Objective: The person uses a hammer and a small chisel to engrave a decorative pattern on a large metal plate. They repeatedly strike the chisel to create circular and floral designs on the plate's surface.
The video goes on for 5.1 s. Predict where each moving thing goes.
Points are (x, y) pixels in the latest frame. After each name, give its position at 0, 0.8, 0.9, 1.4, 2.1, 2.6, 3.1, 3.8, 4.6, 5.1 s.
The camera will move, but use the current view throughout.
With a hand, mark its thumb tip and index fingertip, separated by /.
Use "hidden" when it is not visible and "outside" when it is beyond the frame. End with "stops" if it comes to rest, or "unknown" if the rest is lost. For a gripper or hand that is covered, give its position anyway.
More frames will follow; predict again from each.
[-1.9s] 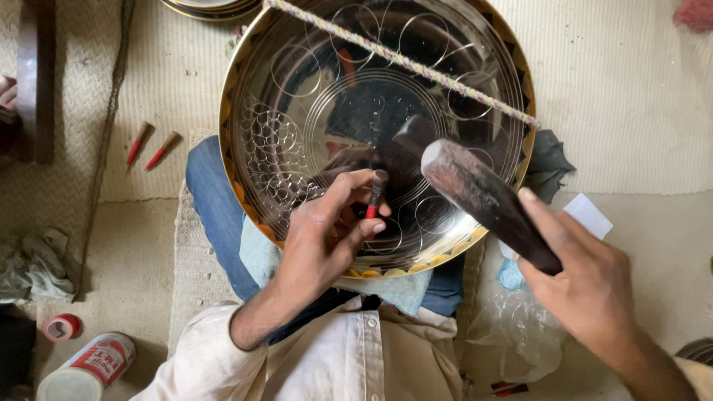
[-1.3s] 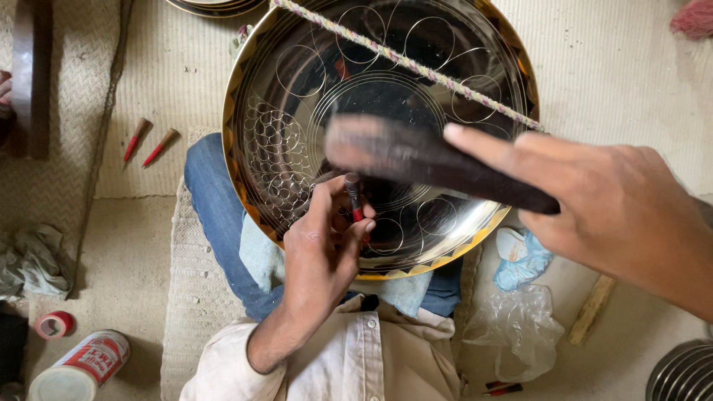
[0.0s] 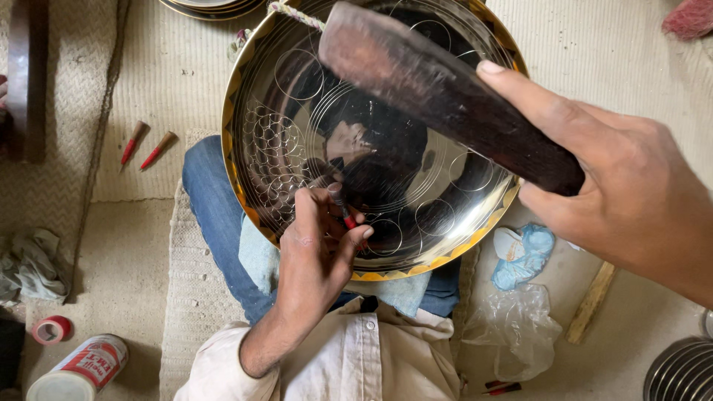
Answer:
dark wooden mallet: (451, 98) (497, 223) (523, 216) (484, 255) (477, 209) (469, 151) (453, 138) (504, 133) (511, 231) (511, 199)
small red-banded chisel: (343, 211) (406, 219) (411, 219) (415, 244) (393, 208) (376, 197) (358, 200) (370, 198) (405, 217) (396, 206)
left hand: (364, 226)/(335, 198) (399, 239)/(423, 192) (395, 245)/(424, 202) (375, 248)/(441, 230) (368, 230)/(398, 181) (371, 223)/(373, 171) (369, 220)/(354, 186) (377, 225)/(371, 177) (393, 240)/(428, 200) (388, 229)/(413, 188)
right hand: (521, 175)/(488, 67) (551, 280)/(526, 201) (538, 281)/(555, 197) (507, 308)/(514, 249) (518, 260)/(512, 183) (530, 222)/(504, 135) (515, 193)/(469, 115) (527, 207)/(542, 113) (521, 292)/(546, 226) (525, 265)/(546, 183)

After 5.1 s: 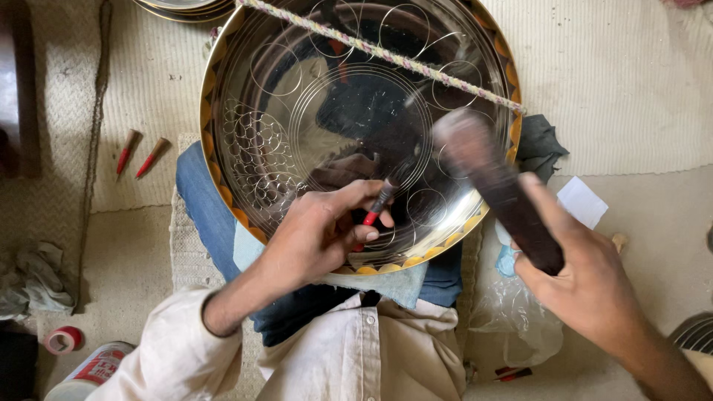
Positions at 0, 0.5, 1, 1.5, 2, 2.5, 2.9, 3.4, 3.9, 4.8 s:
dark wooden mallet: (499, 192) (504, 153) (452, 188) (474, 161) (438, 153) (429, 124) (434, 157) (524, 196) (492, 290) (545, 177)
small red-banded chisel: (379, 205) (366, 199) (355, 195) (361, 197) (343, 198) (338, 202) (347, 200) (405, 218) (419, 268) (368, 202)
left hand: (373, 228)/(394, 186) (365, 226)/(375, 181) (371, 217)/(364, 176) (372, 222)/(360, 169) (363, 216)/(340, 177) (363, 220)/(331, 187) (371, 221)/(344, 184) (383, 239)/(423, 194) (372, 255)/(449, 260) (371, 228)/(369, 186)
right hand: (518, 258)/(533, 173) (517, 233)/(540, 136) (508, 233)/(484, 163) (515, 220)/(503, 140) (502, 196)/(453, 125) (514, 163)/(444, 90) (504, 200)/(449, 122) (527, 271)/(544, 177) (497, 306)/(519, 294) (522, 248)/(546, 187)

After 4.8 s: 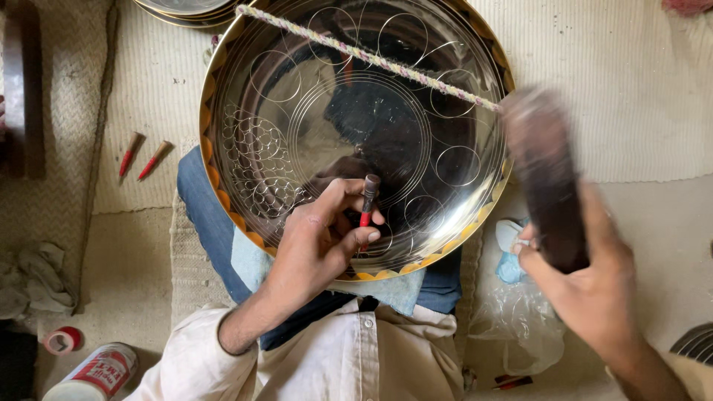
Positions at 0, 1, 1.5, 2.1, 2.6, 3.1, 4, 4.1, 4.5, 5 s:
dark wooden mallet: (546, 180) (458, 126) (458, 182) (568, 248) (591, 251) (598, 177) (539, 203) (542, 211) (527, 243) (526, 241)
small red-banded chisel: (368, 204) (347, 205) (364, 211) (294, 204) (304, 194) (275, 188) (296, 156) (300, 156) (370, 186) (390, 214)
left hand: (371, 230)/(369, 188) (367, 229)/(344, 204) (372, 232)/(369, 190) (318, 217)/(305, 193) (330, 210)/(311, 177) (304, 203)/(270, 158) (303, 166)/(296, 130) (313, 171)/(304, 129) (365, 215)/(379, 159) (374, 233)/(414, 198)
right hand: (522, 252)/(547, 191) (526, 175)/(481, 90) (528, 218)/(467, 143) (481, 251)/(504, 251) (473, 264)/(511, 238) (478, 220)/(518, 194) (449, 250)/(466, 241) (449, 254)/(464, 247) (457, 261)/(486, 247) (469, 277)/(505, 259)

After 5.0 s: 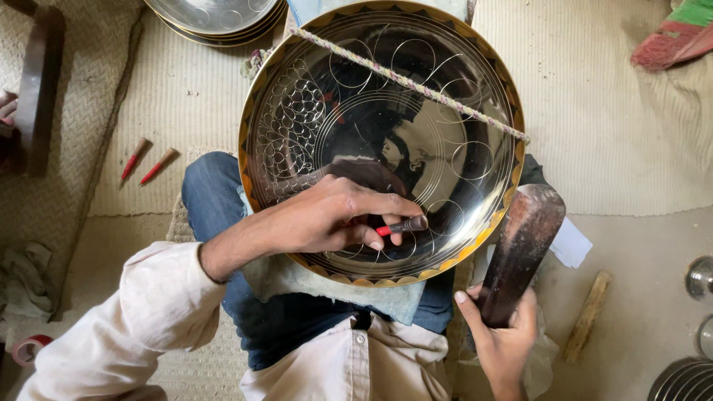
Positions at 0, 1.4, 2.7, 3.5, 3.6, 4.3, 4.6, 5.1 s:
dark wooden mallet: (516, 263) (505, 263) (427, 156) (445, 163) (433, 195) (478, 224) (463, 266) (471, 293)
small red-banded chisel: (399, 227) (403, 238) (333, 205) (349, 200) (352, 205) (388, 211) (404, 241) (407, 254)
left hand: (382, 245)/(423, 212) (352, 237)/(428, 226) (345, 221)/(323, 184) (356, 220)/(347, 182) (361, 222)/(352, 185) (366, 228)/(401, 190) (380, 247)/(431, 230) (375, 248)/(436, 250)
right hand: (463, 297)/(497, 280) (473, 301)/(518, 260) (487, 215)/(453, 146) (490, 230)/(469, 154) (493, 230)/(470, 156) (507, 282)/(512, 209) (476, 313)/(507, 268) (441, 326)/(490, 302)

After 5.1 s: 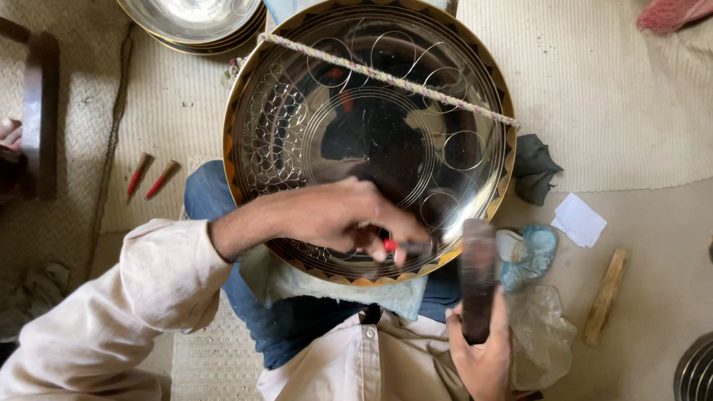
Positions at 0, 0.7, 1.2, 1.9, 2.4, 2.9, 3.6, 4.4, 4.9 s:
dark wooden mallet: (478, 281) (499, 296) (468, 231) (418, 161) (420, 153) (411, 177) (454, 155) (465, 253) (541, 292)
small red-banded chisel: (403, 246) (402, 252) (388, 210) (333, 193) (327, 190) (329, 203) (349, 192) (395, 230) (371, 244)
left hand: (371, 242)/(432, 240) (375, 250)/(432, 248) (348, 224)/(396, 189) (342, 211)/(330, 170) (344, 206)/(320, 175) (346, 208)/(321, 184) (354, 209)/(347, 173) (357, 235)/(417, 212) (318, 364)/(345, 330)
right hand: (450, 316)/(497, 288) (465, 308)/(505, 293) (501, 269)/(525, 231) (482, 207)/(443, 137) (496, 197)/(448, 132) (504, 197)/(428, 143) (509, 217)/(485, 133) (485, 294)/(522, 252) (468, 294)/(498, 285)

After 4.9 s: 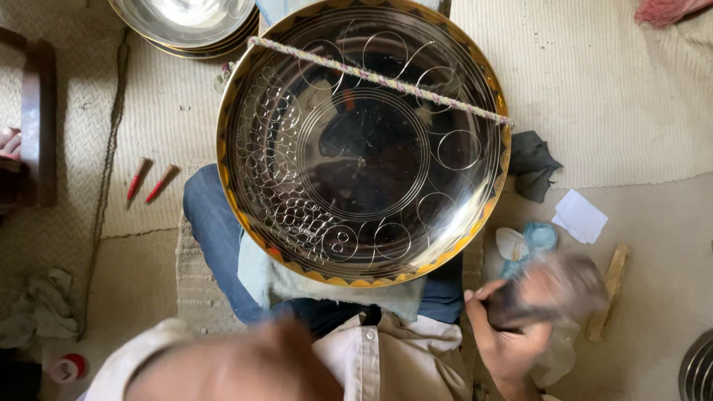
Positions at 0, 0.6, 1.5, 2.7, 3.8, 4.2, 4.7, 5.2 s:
dark wooden mallet: (544, 294) (535, 271) (487, 170) (523, 289) (459, 305) (489, 297) (455, 282) (478, 195)
small red-banded chisel: (370, 250) (331, 275) (347, 200) (408, 254) (407, 275) (399, 251) (394, 246) (366, 203)
left hand: (315, 380)/(341, 346) (340, 272)/(340, 231) (356, 219)/(346, 180) (370, 249)/(433, 242) (383, 269)/(438, 276) (366, 247)/(426, 246) (360, 242)/(418, 236) (348, 221)/(369, 180)
right hand: (470, 296)/(499, 287) (461, 282)/(484, 277) (490, 240)/(552, 160) (471, 323)/(507, 292) (454, 325)/(489, 318) (455, 313)/(500, 303) (463, 310)/(493, 289) (498, 261)/(506, 192)

